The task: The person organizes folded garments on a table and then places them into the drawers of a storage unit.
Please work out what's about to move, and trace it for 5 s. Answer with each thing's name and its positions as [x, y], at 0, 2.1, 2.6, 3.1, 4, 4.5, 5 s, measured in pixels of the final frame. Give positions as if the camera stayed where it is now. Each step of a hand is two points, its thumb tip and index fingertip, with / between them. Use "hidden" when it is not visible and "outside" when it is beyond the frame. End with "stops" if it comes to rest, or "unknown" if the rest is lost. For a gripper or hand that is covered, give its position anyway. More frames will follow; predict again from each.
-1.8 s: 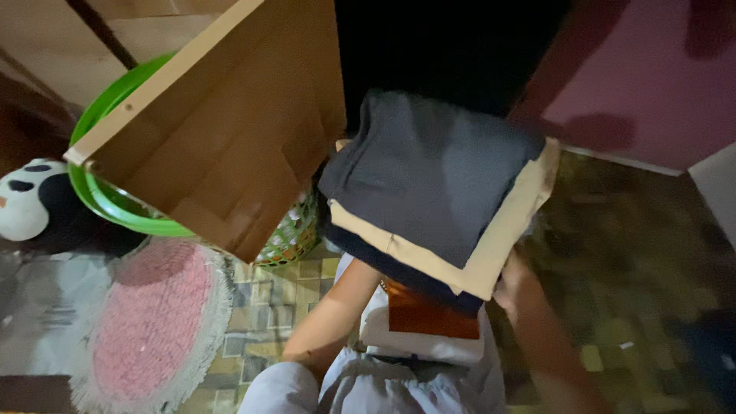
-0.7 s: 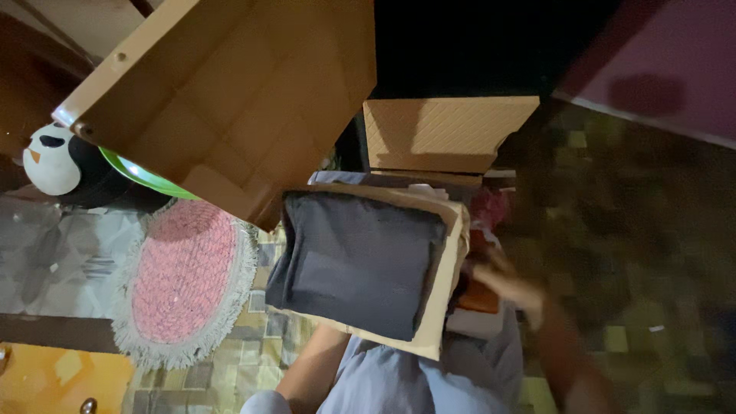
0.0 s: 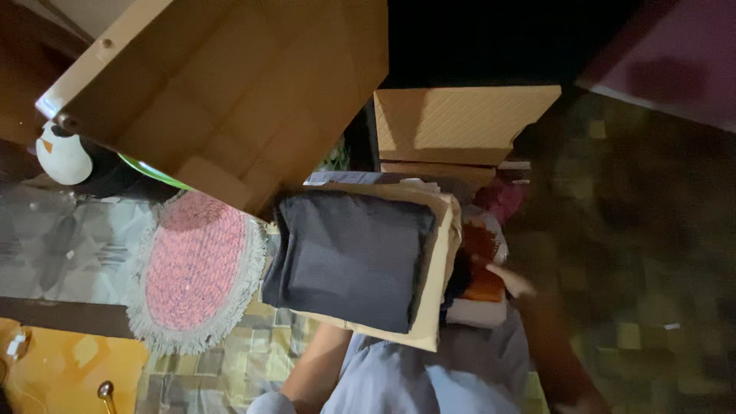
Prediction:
folded clothes stack in rust, white and olive: [481, 276] [470, 44] [466, 36] [490, 19] outside outside outside
right hand: [506, 284]/[482, 261] [451, 42]/outside [445, 111]/[447, 14] [423, 95]/[413, 49] [466, 9]/outside [466, 79]/[470, 67] [556, 254]/[501, 247]

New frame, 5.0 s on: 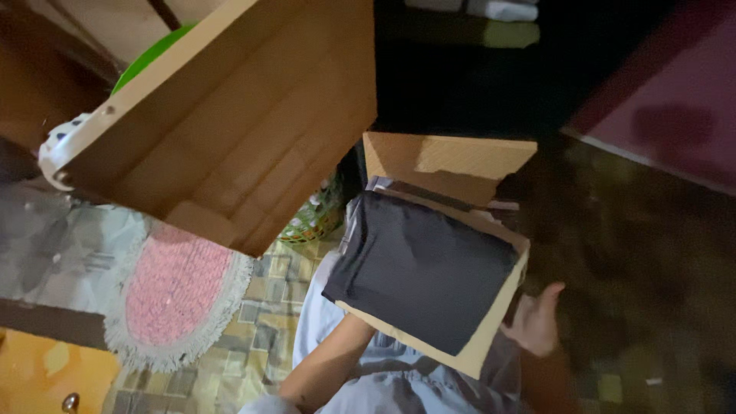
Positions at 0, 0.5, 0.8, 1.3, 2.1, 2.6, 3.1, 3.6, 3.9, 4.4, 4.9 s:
folded clothes stack with dark gray and beige top: [425, 274] [440, 278] [439, 274] [488, 192] [518, 60] [493, 65] [491, 68] [489, 72] [481, 80] [472, 64] [477, 59]
left hand: [404, 255]/[425, 235] [370, 242]/[393, 235] [352, 251]/[381, 262] [382, 178]/[404, 186] [421, 28]/[432, 21] [388, 73]/[410, 70] [512, 149]/[535, 103] [479, 70]/[535, 42] [452, 169]/[474, 126] [395, 157]/[423, 132] [411, 115]/[418, 98]
right hand: [549, 281]/[495, 270] [531, 278]/[506, 277] [525, 266]/[493, 270] [599, 163]/[544, 177] outside outside [608, 53]/[568, 33] [435, 155]/[478, 115] [456, 155]/[486, 120] [470, 165]/[461, 111] [484, 149]/[473, 92]

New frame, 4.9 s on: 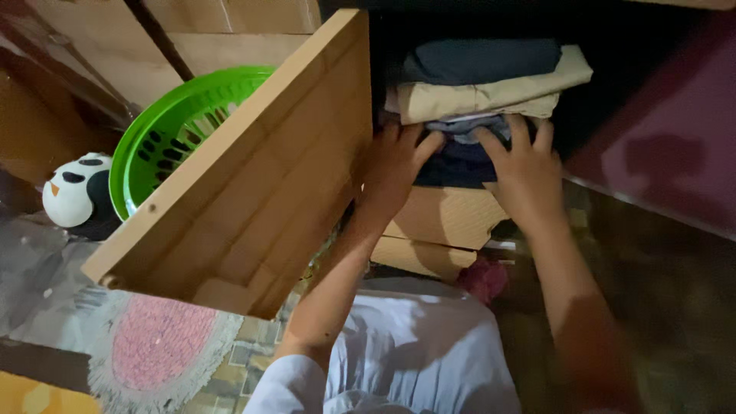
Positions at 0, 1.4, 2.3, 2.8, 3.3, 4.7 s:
folded clothes stack with dark gray and beige top: [483, 101] [484, 91] [467, 108] [450, 106] [454, 90] [457, 128]
tan cabinet door: [259, 184] [259, 184] [259, 184] [259, 184] [259, 184] [306, 135]
left hand: [422, 150]/[429, 135] [468, 127]/[448, 126] [455, 172]/[470, 132] [456, 150]/[460, 103] [461, 115]/[463, 81] [277, 120]/[257, 105]
right hand: [491, 182]/[479, 130] [475, 150]/[469, 135] [479, 163]/[454, 62] [476, 135]/[473, 48] [466, 73]/[451, 45] [473, 260]/[459, 222]

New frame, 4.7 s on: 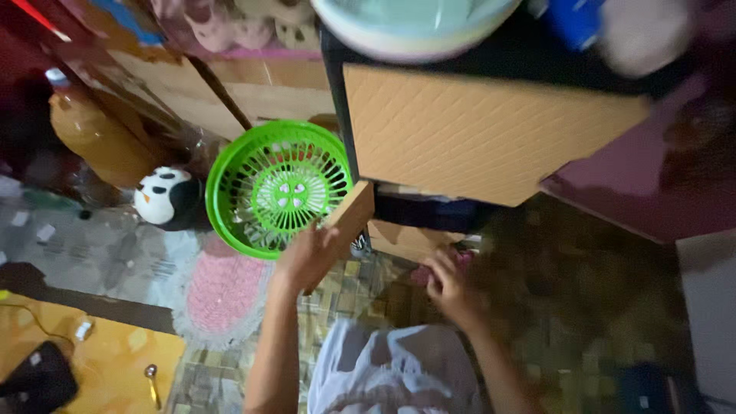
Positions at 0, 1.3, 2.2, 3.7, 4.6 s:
tan cabinet door: [343, 224] [437, 230] [414, 189] stops
left hand: [334, 233]/[320, 217] [410, 194]/[423, 198] [330, 245]/[344, 243] outside outside
right hand: [431, 280]/[423, 262] [482, 230]/[466, 218] [440, 262]/[420, 262] [80, 154]/[82, 156] outside

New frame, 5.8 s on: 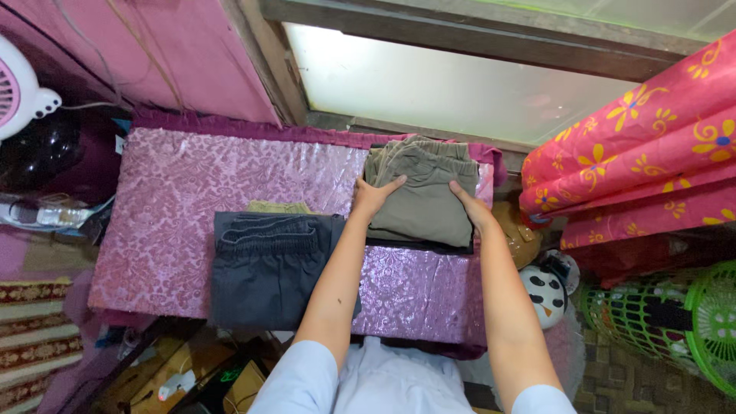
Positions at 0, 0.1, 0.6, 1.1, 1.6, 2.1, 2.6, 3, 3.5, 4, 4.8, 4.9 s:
folded stack of khaki and black shorts: [420, 195] [423, 206] [567, 346] outside outside outside outside outside outside outside outside outside
left hand: [405, 181]/[358, 175] [405, 186]/[385, 181] [514, 356]/[532, 274] outside outside outside outside outside outside outside outside outside
right hand: [453, 187]/[456, 194] [457, 197]/[452, 202] [547, 393]/[576, 384] outside outside outside outside outside outside outside outside outside

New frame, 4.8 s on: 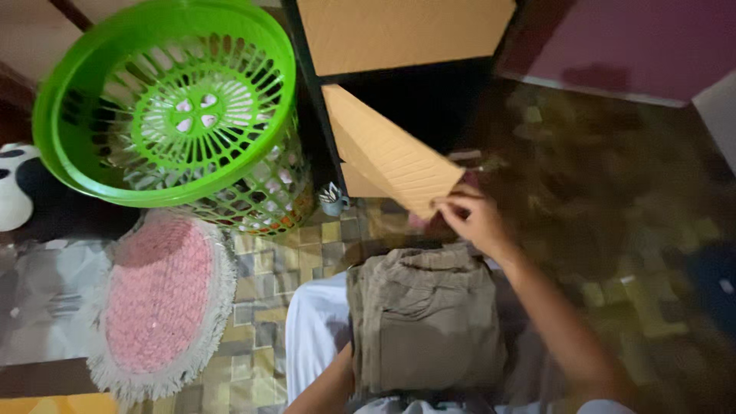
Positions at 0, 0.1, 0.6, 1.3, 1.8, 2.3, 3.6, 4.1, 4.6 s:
tan cabinet door: [391, 149] [374, 159] [319, 165] [319, 165] [319, 165] [319, 165] [319, 165] [319, 165] [315, 116]
folded stack of khaki and black shorts: [425, 322] [437, 325] [452, 295] [430, 187] [404, 123] [397, 110] hidden hidden hidden
left hand: [389, 269]/[423, 269] [396, 274]/[431, 275] [394, 260]/[426, 261] [373, 166]/[361, 170] [366, 78]/[350, 84] [391, 164]/[399, 131] [354, 97]/[353, 99] [383, 92]/[375, 87] [321, 112]/[286, 77]
right hand: [441, 207]/[438, 201] [426, 233]/[417, 231] [544, 243]/[508, 253] [468, 170]/[472, 151] [426, 106]/[439, 104] [415, 93]/[428, 66] [388, 97]/[384, 65] [385, 91]/[387, 58] [387, 114]/[384, 72]

